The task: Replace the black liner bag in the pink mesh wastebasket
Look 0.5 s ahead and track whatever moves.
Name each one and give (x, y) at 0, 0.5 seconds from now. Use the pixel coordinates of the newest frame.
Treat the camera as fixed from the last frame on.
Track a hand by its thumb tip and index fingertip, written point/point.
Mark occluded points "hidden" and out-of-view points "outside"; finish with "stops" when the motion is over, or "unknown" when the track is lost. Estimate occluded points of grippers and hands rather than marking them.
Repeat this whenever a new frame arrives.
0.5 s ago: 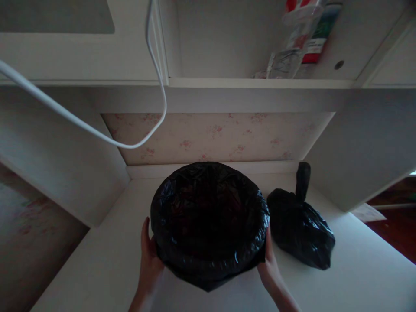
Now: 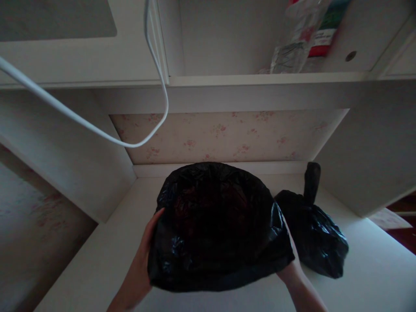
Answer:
empty black liner bag: (218, 230) (221, 202)
left hand: (161, 240)/(159, 212) (146, 192)/(156, 183)
right hand: (271, 224)/(269, 203) (279, 176)/(266, 182)

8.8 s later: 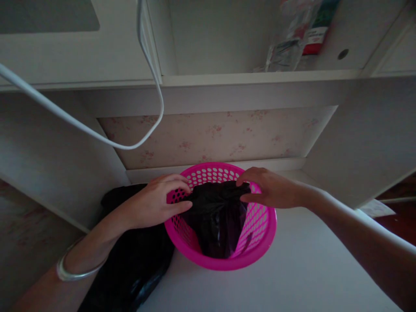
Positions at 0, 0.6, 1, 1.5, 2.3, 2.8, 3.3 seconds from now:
black bag filled with trash: (216, 215) (218, 213) (222, 212) (220, 216) (221, 238) stops
left hand: (191, 203)/(192, 196) (161, 195)/(164, 190) (195, 252)/(205, 221) unknown
right hand: (241, 196)/(235, 186) (268, 181)/(268, 177) (256, 190)/(248, 174) (300, 217)/(285, 214) (282, 239)/(276, 235) (279, 229)/(276, 220) (282, 216)/(279, 217)

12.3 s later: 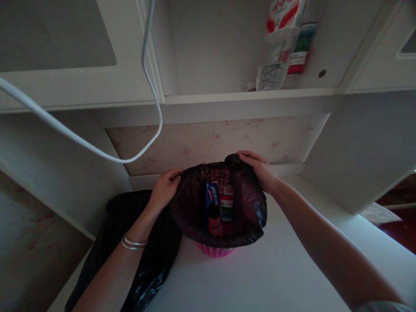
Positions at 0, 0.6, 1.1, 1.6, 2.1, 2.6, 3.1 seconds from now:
black bag filled with trash: (218, 203) (220, 203) (227, 210) (226, 205) (228, 206) (216, 192) (214, 189)
left hand: (181, 176)/(182, 171) (169, 174)/(166, 169) (172, 203)/(172, 206) (167, 208)/(161, 196) (172, 219)/(174, 212) (136, 180)/(136, 185) (169, 185)/(167, 177)
right hand: (237, 158)/(235, 154) (259, 170)/(261, 155) (277, 201)/(269, 183) (283, 201)/(282, 173) (290, 198)/(277, 207) (275, 155)/(280, 167) (256, 183)/(253, 175)

